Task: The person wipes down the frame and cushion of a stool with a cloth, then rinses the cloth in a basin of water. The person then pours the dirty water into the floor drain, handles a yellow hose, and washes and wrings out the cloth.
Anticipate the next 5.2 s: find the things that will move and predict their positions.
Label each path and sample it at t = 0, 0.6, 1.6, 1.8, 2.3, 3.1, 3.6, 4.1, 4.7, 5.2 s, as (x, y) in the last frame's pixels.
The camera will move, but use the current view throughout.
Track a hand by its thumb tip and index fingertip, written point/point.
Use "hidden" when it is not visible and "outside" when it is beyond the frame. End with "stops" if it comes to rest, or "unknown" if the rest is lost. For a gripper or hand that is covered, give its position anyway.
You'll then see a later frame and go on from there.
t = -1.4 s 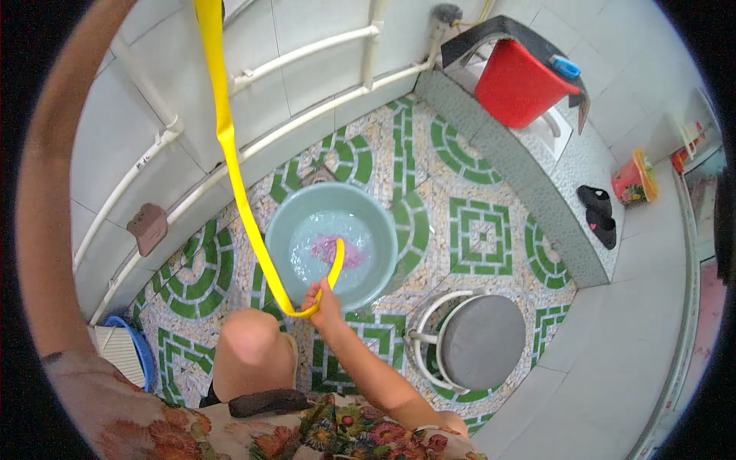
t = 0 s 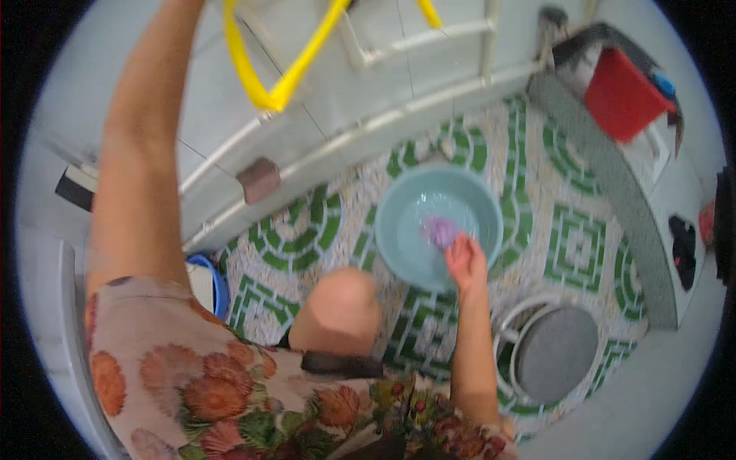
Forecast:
yellow hose: (276, 101) (390, 81) stops
small light purple cloth: (440, 232) (441, 231) (465, 211) (435, 205) (470, 205) (466, 223) (466, 225) (467, 228) (485, 206) (491, 212)
left hand: outside (322, 16)/(311, 1) (457, 202)/(469, 204) (436, 192)/(445, 190) (467, 186)/(476, 190) (462, 188)/(465, 192) (473, 202)/(481, 195) (453, 164)/(464, 167) (481, 207)/(480, 198) (471, 156)/(479, 152)
right hand: (471, 239)/(465, 235) (442, 250)/(446, 242) (475, 208)/(480, 200) (432, 209)/(438, 194) (476, 198)/(467, 192) (482, 206)/(466, 211) (484, 201)/(473, 193) (474, 208)/(466, 207) (503, 199)/(494, 181) (497, 189)/(490, 184)

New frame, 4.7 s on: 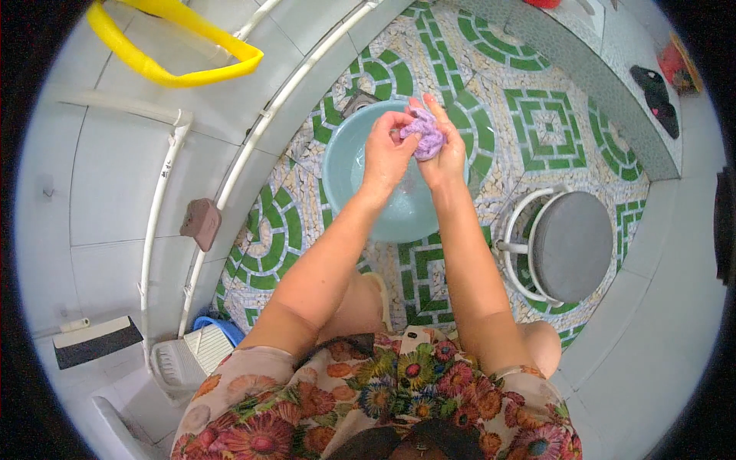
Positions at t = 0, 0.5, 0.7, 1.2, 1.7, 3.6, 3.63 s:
small light purple cloth: (423, 135) (437, 137) (417, 115) (419, 151) (431, 118) (531, 169) (559, 168)
left hand: (420, 136)/(414, 125) (377, 90)/(385, 80) (354, 80)/(363, 68) (386, 111)/(388, 100) (409, 91)/(408, 90) (495, 177)/(503, 158) (495, 177)/(503, 158)
right hand: (441, 114)/(422, 99) (428, 107)/(419, 104) (410, 72)/(404, 89) (422, 122)/(409, 130) (488, 116)/(486, 114) (547, 153)/(544, 150) (547, 153)/(544, 150)

